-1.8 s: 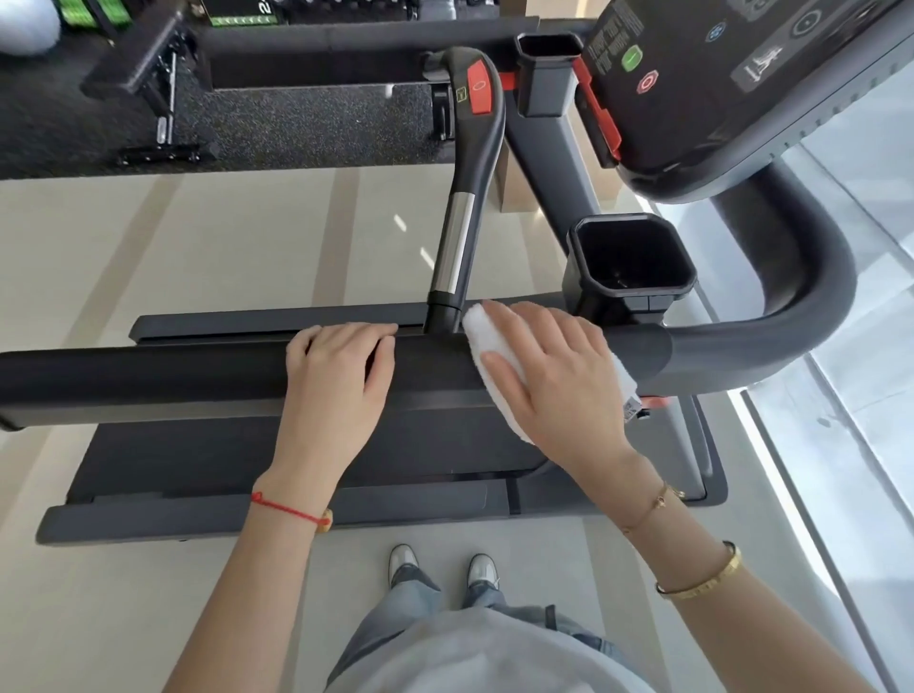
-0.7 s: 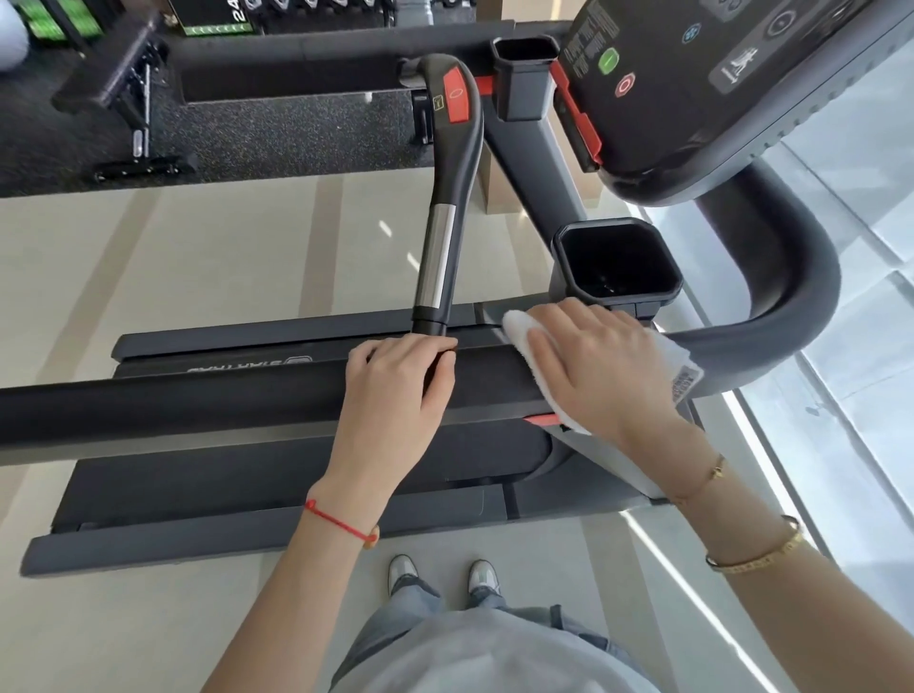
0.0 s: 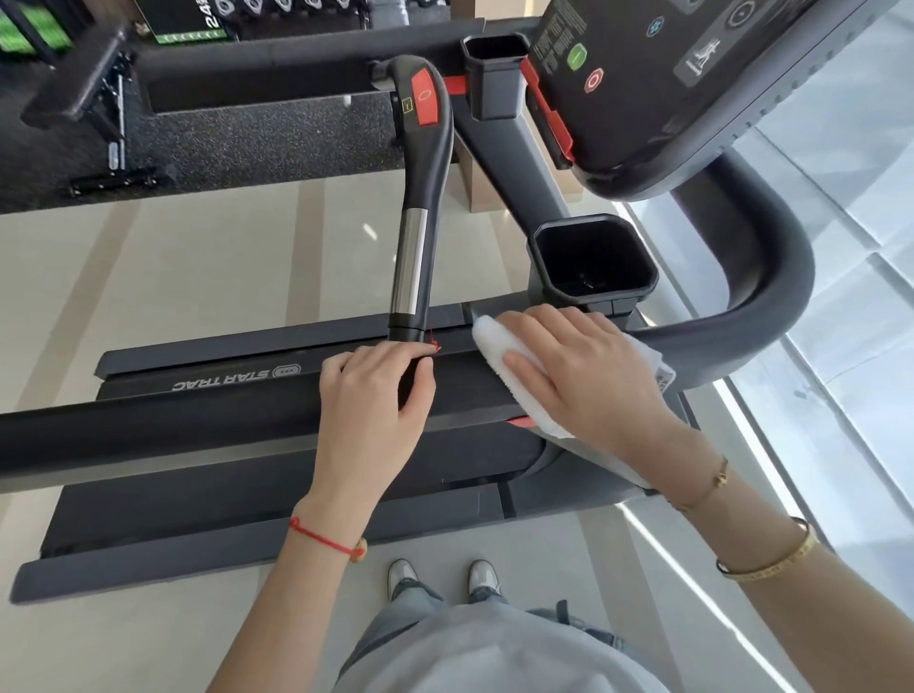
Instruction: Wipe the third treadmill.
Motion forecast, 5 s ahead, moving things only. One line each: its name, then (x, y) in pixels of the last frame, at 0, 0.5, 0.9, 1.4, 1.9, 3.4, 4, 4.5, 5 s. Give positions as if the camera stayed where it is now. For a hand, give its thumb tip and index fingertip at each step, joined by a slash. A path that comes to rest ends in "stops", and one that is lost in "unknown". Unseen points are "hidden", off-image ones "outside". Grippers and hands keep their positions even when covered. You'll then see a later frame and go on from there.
white cleaning cloth: (557, 372) (545, 372) (509, 370) (266, 396) (58, 428) outside (305, 397) (537, 372) (593, 365)
left hand: (423, 363)/(433, 353) (421, 363)/(427, 353) (378, 374)/(381, 361) (99, 405)/(119, 395) outside outside (171, 401)/(195, 383) (393, 376)/(394, 360) (450, 363)/(446, 351)
right hand: (514, 342)/(513, 322) (502, 340)/(506, 325) (457, 334)/(469, 333) (199, 365)/(238, 360) outside/(46, 384) outside (257, 364)/(275, 352) (497, 326)/(501, 333) (559, 322)/(550, 315)

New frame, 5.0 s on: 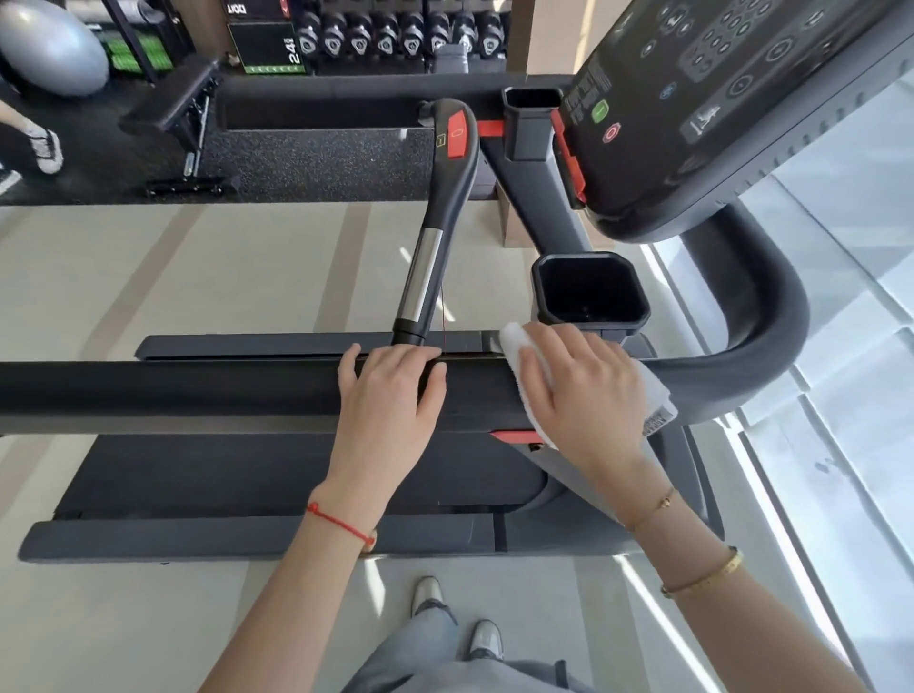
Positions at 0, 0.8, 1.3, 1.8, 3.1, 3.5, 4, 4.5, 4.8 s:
white cleaning cloth: (571, 384) (601, 266) (580, 283) (622, 282) (590, 290) (587, 292) (588, 294) (613, 298) (621, 313)
left hand: (437, 365)/(438, 357) (526, 283)/(520, 269) (547, 279)/(531, 265) stops
right hand: (542, 340)/(537, 335) (567, 228)/(560, 203) (550, 258)/(536, 228) (611, 272)/(612, 218) (565, 263)/(536, 230) (561, 266)/(533, 236) (562, 267)/(535, 233) (601, 273)/(603, 226) (610, 292)/(624, 242)

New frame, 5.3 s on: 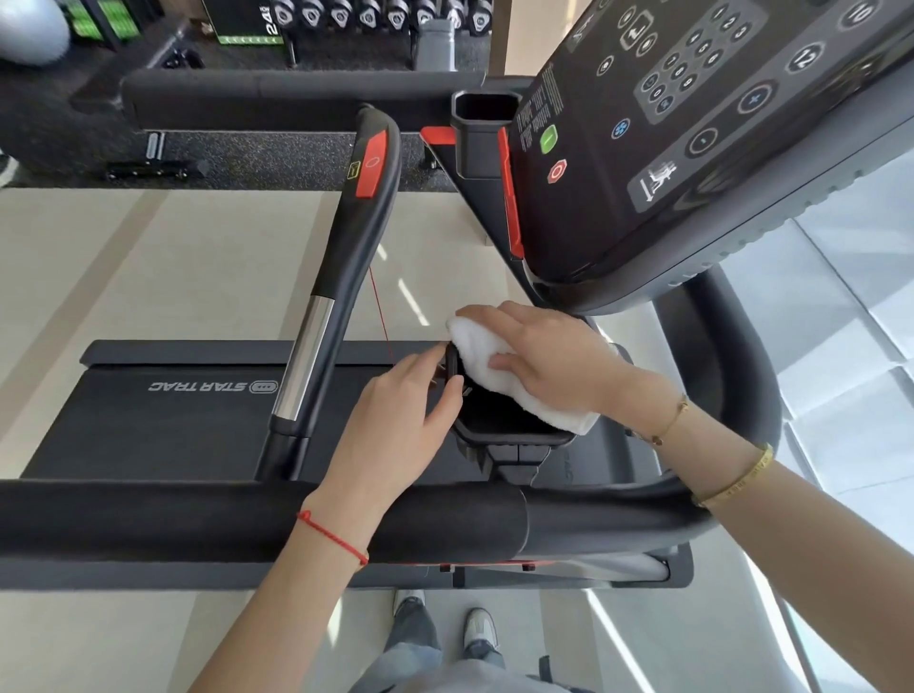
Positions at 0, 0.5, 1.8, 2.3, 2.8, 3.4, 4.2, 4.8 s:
white cleaning cloth: (517, 377) (518, 378) (536, 384) (536, 385) (550, 384) (513, 377) (525, 455) (552, 454)
left hand: (457, 376)/(455, 345) (458, 377)/(453, 340) (458, 377)/(456, 343) (460, 378)/(454, 338) (458, 377)/(454, 339) (457, 378)/(453, 358) (423, 392)/(433, 361) (439, 399)/(443, 363)
right hand: (492, 347)/(463, 301) (491, 345)/(462, 302) (514, 352)/(503, 301) (517, 349)/(503, 302) (537, 353)/(551, 320) (476, 349)/(447, 313) (465, 439)/(478, 424) (507, 451)/(503, 433)

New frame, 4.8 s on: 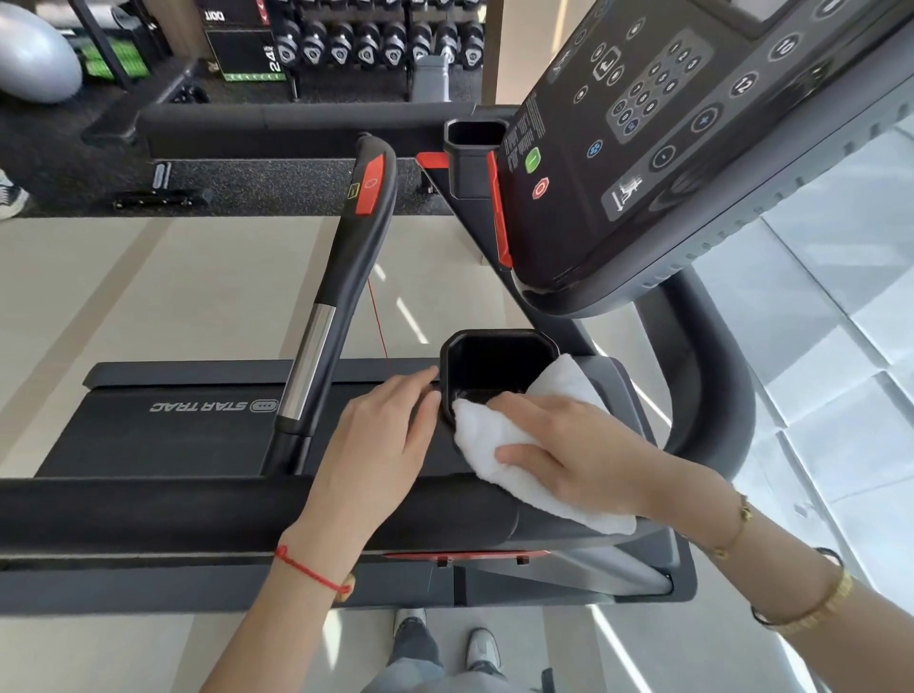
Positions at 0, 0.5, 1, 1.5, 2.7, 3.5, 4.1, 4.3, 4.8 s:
white cleaning cloth: (540, 444) (510, 380) (511, 382) (529, 388) (521, 381) (541, 390) (537, 439) (517, 440) (531, 442)
left hand: (433, 395)/(437, 363) (461, 382)/(435, 334) (459, 383)/(443, 340) (458, 382)/(443, 335) (458, 378)/(441, 330) (458, 379)/(438, 333) (437, 381)/(443, 348) (423, 390)/(436, 362) (430, 391)/(442, 365)
right hand: (497, 442)/(494, 427) (483, 354)/(451, 312) (481, 350)/(451, 311) (509, 354)/(488, 305) (502, 354)/(475, 306) (520, 358)/(533, 310) (512, 432)/(488, 381) (465, 430)/(480, 418) (477, 436)/(495, 428)

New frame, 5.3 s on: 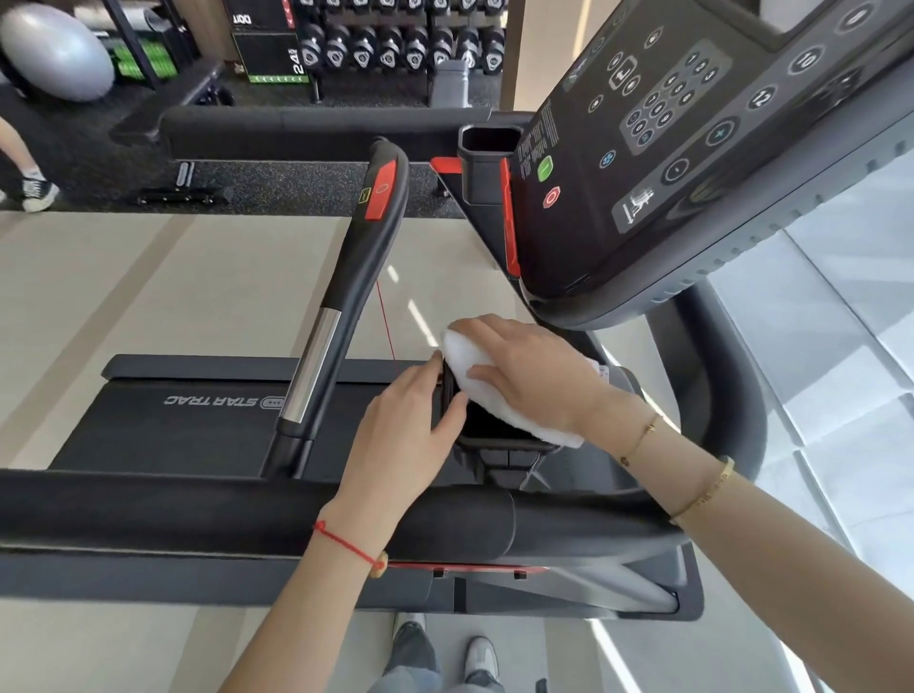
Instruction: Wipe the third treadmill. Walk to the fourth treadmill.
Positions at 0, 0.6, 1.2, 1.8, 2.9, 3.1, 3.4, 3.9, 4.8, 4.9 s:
white cleaning cloth: (514, 389) (525, 394) (551, 418) (566, 458) (393, 511) (239, 527) outside outside outside outside
left hand: (465, 391)/(450, 346) (463, 391)/(449, 343) (456, 389)/(452, 349) (448, 389)/(452, 350) (173, 573)/(167, 519) outside outside outside outside outside
right hand: (472, 361)/(457, 320) (498, 362)/(483, 315) (537, 395)/(551, 333) (532, 468)/(519, 432) (323, 521)/(306, 474) (159, 545)/(144, 490) outside outside outside outside

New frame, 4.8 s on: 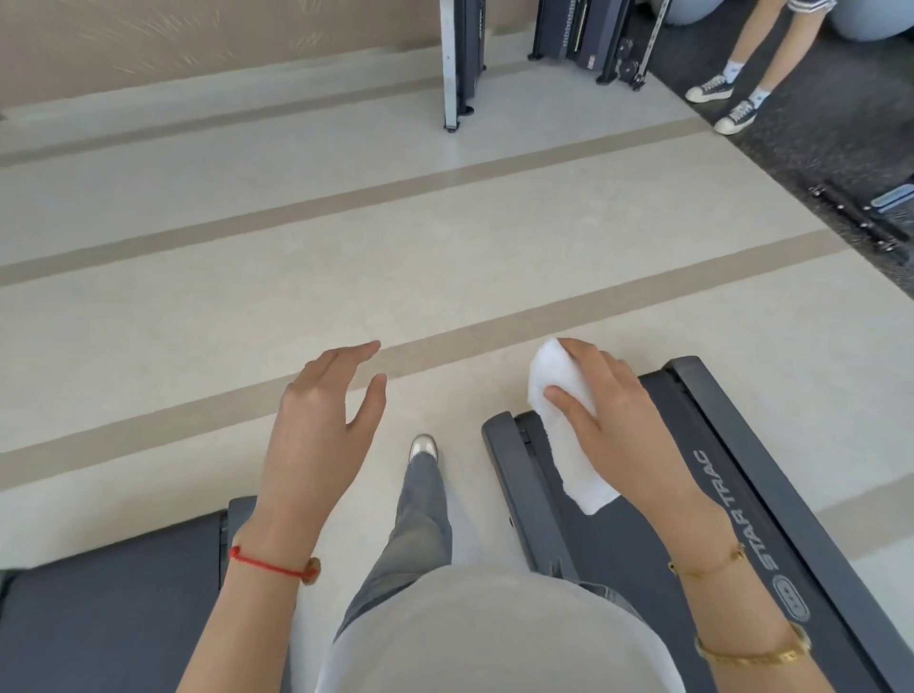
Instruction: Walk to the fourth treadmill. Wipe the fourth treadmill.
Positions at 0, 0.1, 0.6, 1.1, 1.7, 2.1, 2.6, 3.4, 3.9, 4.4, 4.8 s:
white cleaning cloth: (570, 423) (552, 364) (551, 205) (671, 150) (836, 95) outside outside outside outside outside outside
left hand: (373, 382)/(374, 350) (380, 320)/(383, 296) (449, 136)/(459, 125) (617, 71)/(628, 68) (810, 25)/(824, 24) outside outside outside outside unknown
right hand: (554, 385)/(557, 340) (538, 330)/(544, 291) (551, 178)/(569, 164) (684, 129)/(705, 121) (856, 80)/(879, 76) outside outside outside outside unknown

